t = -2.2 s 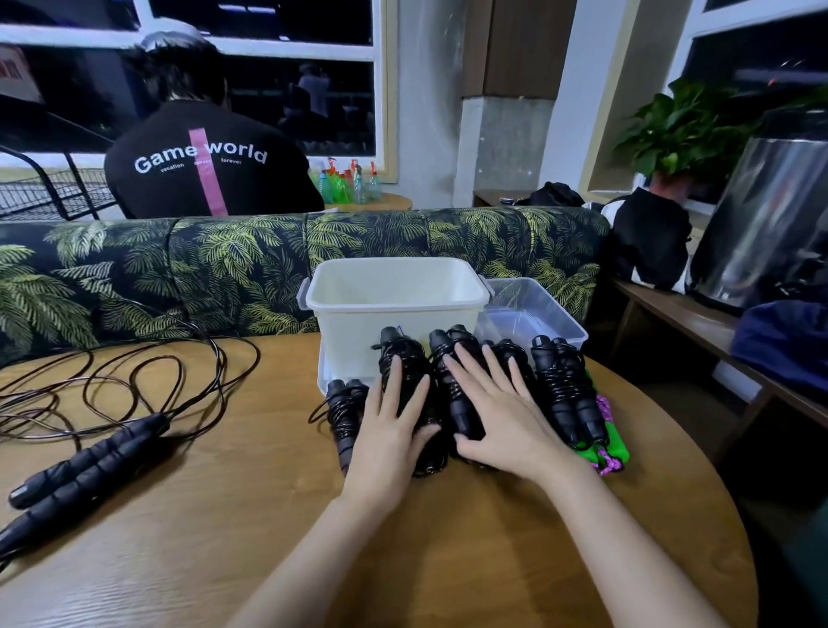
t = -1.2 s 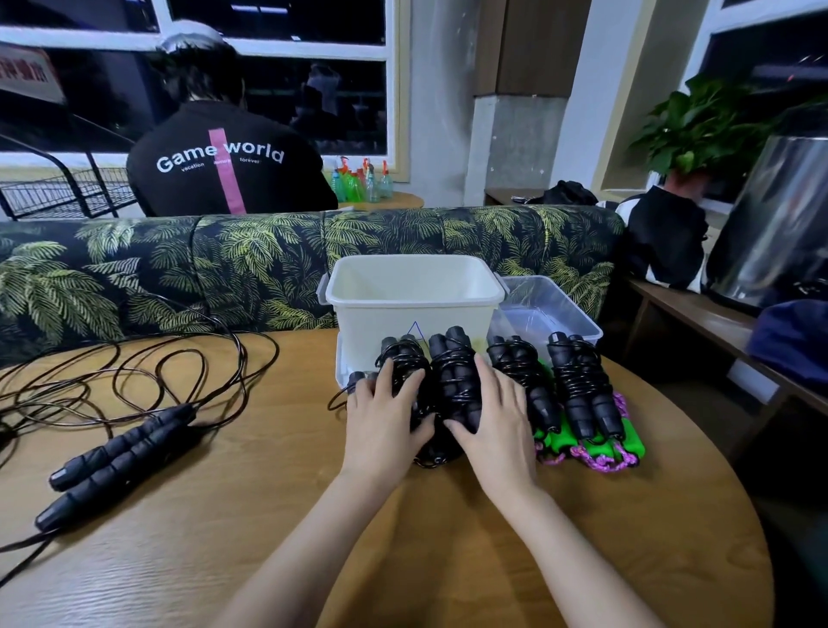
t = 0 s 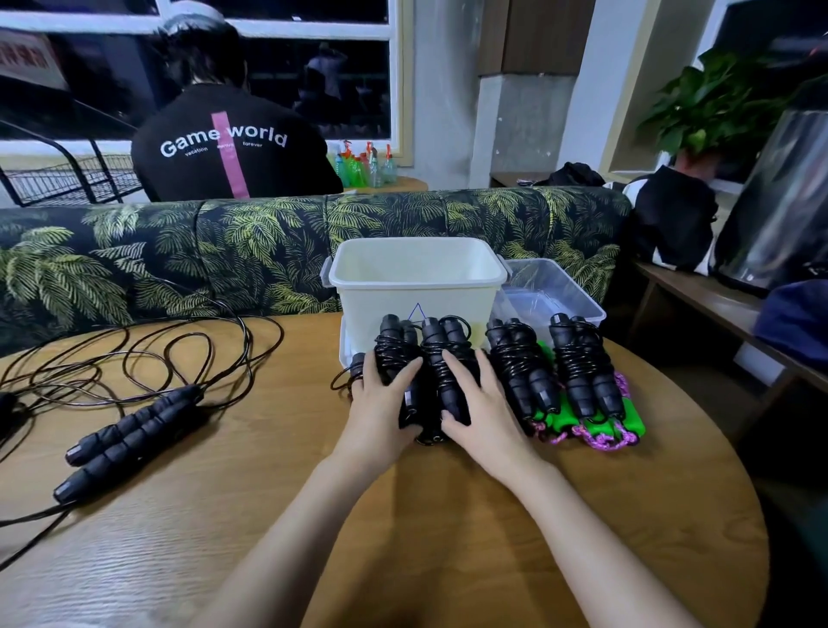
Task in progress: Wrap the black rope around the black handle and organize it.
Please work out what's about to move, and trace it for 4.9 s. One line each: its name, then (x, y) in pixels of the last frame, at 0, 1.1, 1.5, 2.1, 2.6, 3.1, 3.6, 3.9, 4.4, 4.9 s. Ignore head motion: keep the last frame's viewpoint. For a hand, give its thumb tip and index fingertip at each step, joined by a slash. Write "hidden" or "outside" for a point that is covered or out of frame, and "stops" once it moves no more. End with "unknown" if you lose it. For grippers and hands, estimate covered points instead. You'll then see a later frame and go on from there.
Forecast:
black jump rope with foam handles: (132, 440) (132, 440) (132, 440) (153, 426) (206, 523) (220, 546) (224, 544) (224, 544) (157, 548) (184, 486)
bundled black jump rope: (448, 361) (466, 358) stops
left hand: (415, 423)/(419, 355) (387, 421)/(372, 356) (195, 480)/(195, 426) (162, 448)/(139, 398) (189, 571)/(200, 482) (202, 606)/(211, 515) (200, 603)/(209, 516) (200, 594)/(208, 520) (127, 591)/(131, 535) (185, 512)/(177, 489)
right hand: (442, 412)/(442, 348) (423, 395)/(435, 342) (211, 462)/(215, 409) (229, 392)/(201, 375) (295, 492)/(288, 489) (275, 558)/(287, 546) (300, 543)/(309, 540) (293, 547)/(288, 528) (282, 504)/(301, 498) (268, 519)/(284, 524)

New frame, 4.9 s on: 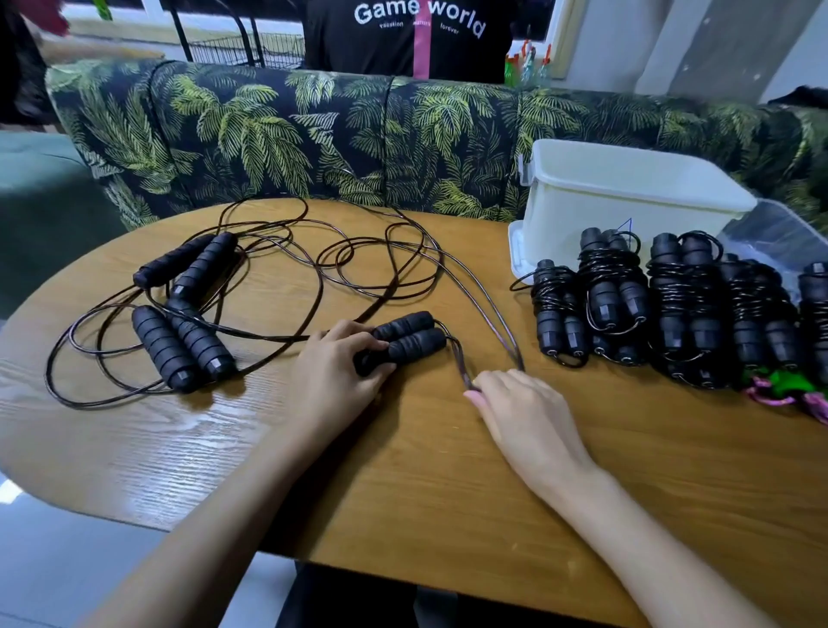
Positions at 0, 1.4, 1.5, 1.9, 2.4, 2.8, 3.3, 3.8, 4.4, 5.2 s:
black jump rope with foam handles: (395, 343) (391, 346) (391, 345) (415, 370) (446, 412) (415, 382) (428, 386) (429, 336) (418, 322) (457, 365)
left hand: (392, 366)/(385, 345) (379, 376)/(384, 348) (381, 377)/(382, 352) (387, 390)/(403, 368) (428, 435)/(439, 411) (407, 417)/(397, 366) (433, 416)/(421, 335) (441, 385)/(409, 304) (419, 361)/(406, 290) (452, 406)/(434, 286)
right hand: (468, 391)/(483, 400) (463, 386)/(476, 398) (465, 385)/(478, 394) (471, 368)/(484, 382) (407, 323)/(426, 333) (430, 391)/(440, 415) (424, 419)/(426, 415) (459, 403)/(468, 413) (468, 416)/(482, 413) (435, 261)/(454, 286)

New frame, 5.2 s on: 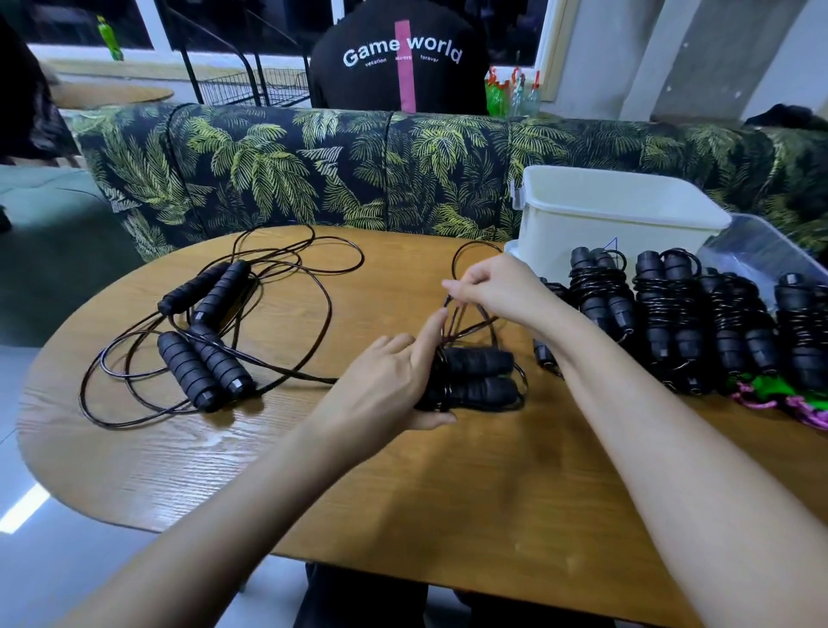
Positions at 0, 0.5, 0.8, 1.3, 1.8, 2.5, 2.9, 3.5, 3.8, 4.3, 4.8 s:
black jump rope with foam handles: (459, 379) (417, 322) (416, 311) (423, 327) (417, 357) (352, 287) (418, 351) (418, 346) (418, 324) (420, 328) (432, 354)
left hand: (456, 417)/(436, 307) (423, 360)/(379, 297) (437, 349)/(386, 276) (438, 356)/(407, 313) (424, 383)/(400, 343) (359, 317)/(345, 278) (416, 388)/(416, 320) (427, 384)/(387, 339) (440, 366)/(395, 307) (446, 365)/(404, 341) (431, 295)/(422, 324)
right hand: (436, 284)/(454, 306) (441, 357)/(437, 371) (464, 388)/(452, 390) (443, 396)/(450, 401) (465, 410)/(487, 409) (479, 345)/(501, 370) (462, 294)/(485, 320) (447, 343)/(451, 366) (446, 360)/(458, 394) (438, 375)/(470, 374) (439, 383)/(430, 314)

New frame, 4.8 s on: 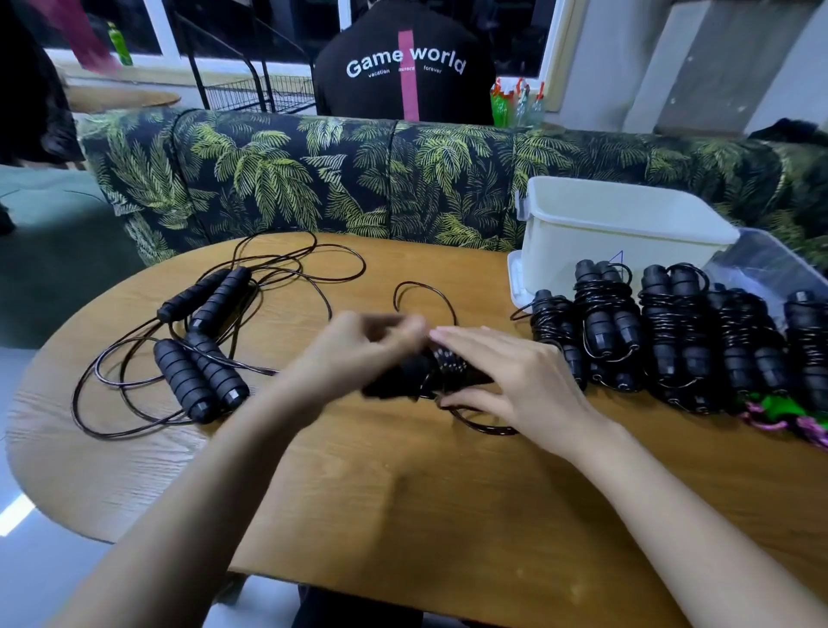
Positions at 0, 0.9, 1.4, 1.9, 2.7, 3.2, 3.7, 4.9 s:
black jump rope with foam handles: (433, 369) (482, 335) (481, 331) (560, 329) (585, 345) (589, 342) (560, 340) (494, 342)
left hand: (433, 309)/(424, 338) (471, 362)/(453, 337) (477, 366)/(458, 350) (404, 358)/(403, 361) (528, 417)/(525, 408) (459, 231)/(469, 240) (417, 351)/(423, 349) (481, 336)/(484, 326)
right hand: (440, 399)/(432, 327) (493, 331)/(498, 310) (464, 382)/(453, 316) (543, 378)/(534, 310) (555, 395)/(560, 319) (559, 390)/(567, 313) (527, 409)/(526, 339) (476, 372)/(511, 300)

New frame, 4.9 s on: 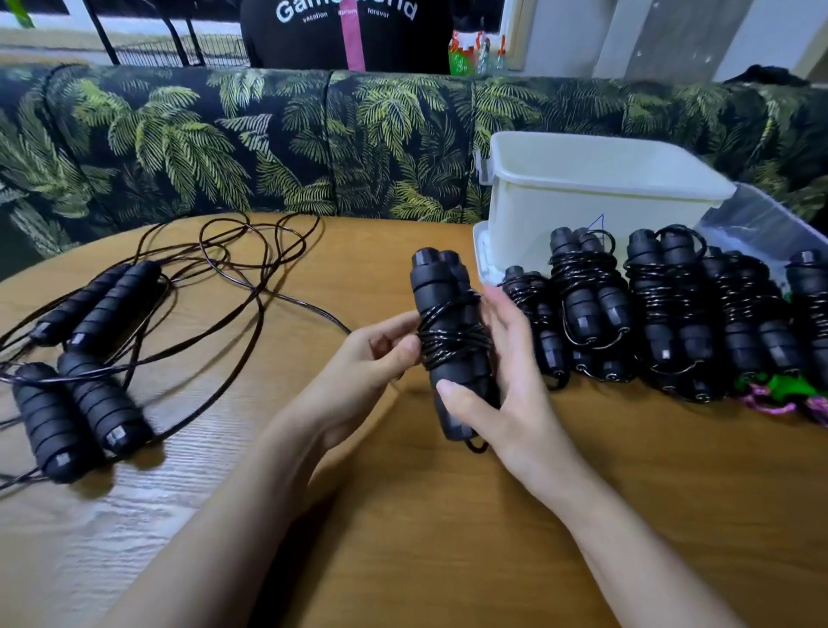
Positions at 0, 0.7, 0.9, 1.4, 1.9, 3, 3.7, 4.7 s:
black jump rope with foam handles: (454, 342) (440, 353) (436, 356) (441, 346) (466, 343) (454, 354) (457, 339) (444, 346)
left hand: (436, 337)/(444, 317) (435, 353)/(423, 327) (431, 347)/(411, 331) (423, 337)/(406, 316) (437, 349)/(428, 316) (450, 365)/(427, 332) (434, 340)/(408, 291) (414, 336)/(408, 307)
right hand: (431, 386)/(473, 286) (435, 382)/(454, 310) (437, 379)/(452, 314) (461, 353)/(476, 300) (459, 357)/(485, 292) (408, 405)/(470, 308) (447, 371)/(468, 305) (471, 355)/(462, 301)

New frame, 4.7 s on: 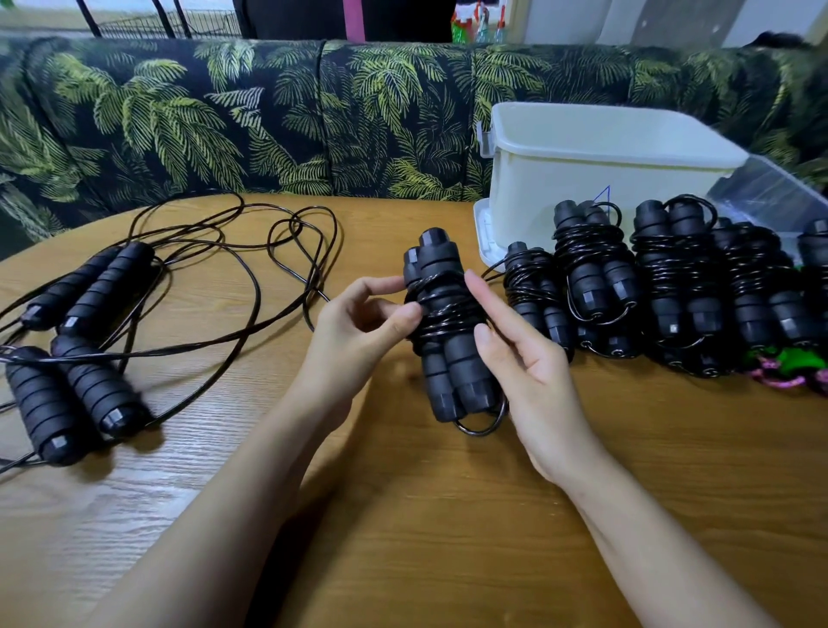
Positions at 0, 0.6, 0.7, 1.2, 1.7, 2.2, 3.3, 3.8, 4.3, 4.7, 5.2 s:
black jump rope with foam handles: (448, 321) (436, 326) (439, 328) (464, 324) (460, 321) (467, 323) (448, 337) (451, 337) (444, 328) (438, 326) (466, 322)
left hand: (416, 311)/(409, 283) (434, 312)/(403, 293) (440, 315)/(409, 297) (434, 320)/(420, 288) (434, 322)/(427, 301) (445, 320)/(435, 292) (440, 325)/(417, 265) (436, 315)/(418, 274) (423, 309)/(405, 266) (424, 309)/(400, 266) (442, 322)/(430, 262)
right hand: (475, 329)/(466, 274) (407, 376)/(458, 286) (414, 379)/(470, 285) (442, 354)/(472, 273) (441, 353)/(473, 268) (439, 357)/(491, 269) (435, 364)/(462, 280) (451, 352)/(465, 283) (462, 338)/(479, 276) (400, 390)/(455, 286) (427, 371)/(485, 283)

